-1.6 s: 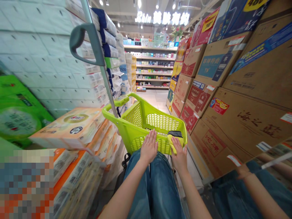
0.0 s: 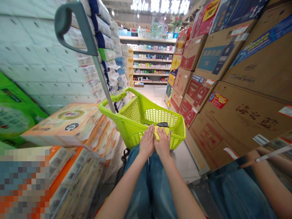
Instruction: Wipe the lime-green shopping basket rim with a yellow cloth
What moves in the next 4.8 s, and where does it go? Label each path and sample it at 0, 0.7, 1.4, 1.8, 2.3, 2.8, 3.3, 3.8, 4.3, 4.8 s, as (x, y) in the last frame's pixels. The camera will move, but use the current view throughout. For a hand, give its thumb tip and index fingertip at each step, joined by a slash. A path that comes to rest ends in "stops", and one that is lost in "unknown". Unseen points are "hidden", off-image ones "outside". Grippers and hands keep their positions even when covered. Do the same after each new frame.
yellow and grey cloth: (162, 130) (182, 136) (183, 136) (173, 133) (176, 134) (174, 134) (176, 135) (171, 132) (178, 135) (176, 134)
right hand: (157, 136)/(156, 127) (176, 141)/(176, 133) (180, 144)/(179, 135) (168, 141)/(167, 132) (174, 143)/(171, 134) (168, 142)/(168, 132) (174, 148)/(172, 136) (165, 138)/(163, 129) (177, 141)/(175, 133) (169, 140)/(169, 131)

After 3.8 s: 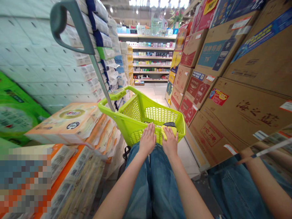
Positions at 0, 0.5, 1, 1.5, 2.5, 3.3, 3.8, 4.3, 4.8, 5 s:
yellow and grey cloth: (169, 130) (177, 132) (174, 132) (173, 130) (169, 129) (161, 128) (184, 133) (161, 128) (183, 134) (169, 130)
right hand: (163, 135)/(162, 127) (176, 138)/(173, 130) (168, 137)/(168, 128) (171, 138)/(169, 129) (168, 137)/(165, 129) (157, 134)/(155, 125) (182, 141)/(182, 133) (157, 135)/(156, 126) (180, 141)/(180, 132) (163, 135)/(163, 127)

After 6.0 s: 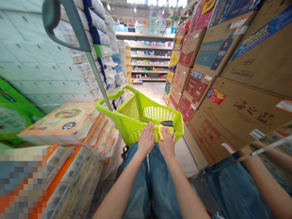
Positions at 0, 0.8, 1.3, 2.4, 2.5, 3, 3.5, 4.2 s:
lime-green shopping basket cart: (141, 116) (141, 116) (141, 116) (142, 116) (142, 116) (142, 116) (143, 117) (150, 110)
yellow and grey cloth: (166, 129) (183, 133) (161, 128) (184, 137) (183, 136) (169, 130) (183, 133) (165, 128)
right hand: (161, 136)/(160, 127) (180, 138)/(180, 131) (155, 134)/(155, 125) (179, 139)/(181, 132) (174, 138)/(176, 130) (162, 133)/(160, 126) (179, 135)/(177, 131) (160, 134)/(158, 126)

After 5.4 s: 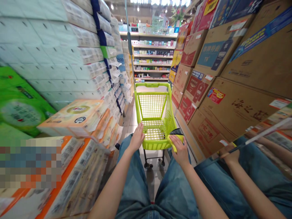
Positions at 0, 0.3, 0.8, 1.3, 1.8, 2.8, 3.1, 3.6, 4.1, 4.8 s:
yellow and grey cloth: (176, 138) (174, 139) (173, 144) (171, 144) (159, 144) (173, 141) (158, 143) (176, 141) (150, 143) (155, 143)
left hand: (143, 133)/(144, 123) (139, 134)/(142, 123) (141, 151)/(144, 140) (138, 155)/(143, 143) stops
right hand: (174, 146)/(169, 136) (170, 148)/(166, 139) (173, 155)/(166, 142) (170, 158)/(167, 141) (161, 159)/(153, 143) (176, 156)/(169, 141) (156, 156)/(151, 142) (177, 154)/(171, 141) (146, 156)/(141, 143) (152, 156)/(147, 143)

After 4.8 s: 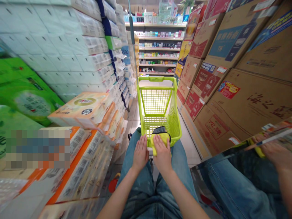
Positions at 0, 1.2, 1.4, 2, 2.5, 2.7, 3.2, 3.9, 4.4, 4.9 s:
yellow and grey cloth: (161, 138) (160, 139) (176, 139) (160, 138) (163, 138) (154, 137) (179, 136) (181, 135) (156, 136) (181, 135)
right hand: (157, 151)/(152, 137) (164, 156)/(154, 142) (180, 155)/(171, 140) (162, 153)/(153, 139) (161, 151)/(155, 138) (151, 149)/(146, 137) (178, 150)/(172, 135) (183, 148)/(176, 135) (153, 148)/(148, 136) (182, 148)/(176, 134)

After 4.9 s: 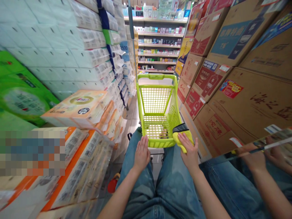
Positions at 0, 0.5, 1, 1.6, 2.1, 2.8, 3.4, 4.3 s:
yellow and grey cloth: (182, 136) (159, 138) (167, 139) (183, 137) (159, 139) stops
right hand: (184, 149)/(177, 135) (159, 152)/(151, 139) (165, 152)/(160, 137) (184, 149)/(178, 137) (160, 153)/(151, 140) (154, 153)/(147, 139) (156, 152)/(151, 138) (156, 154)/(148, 140)

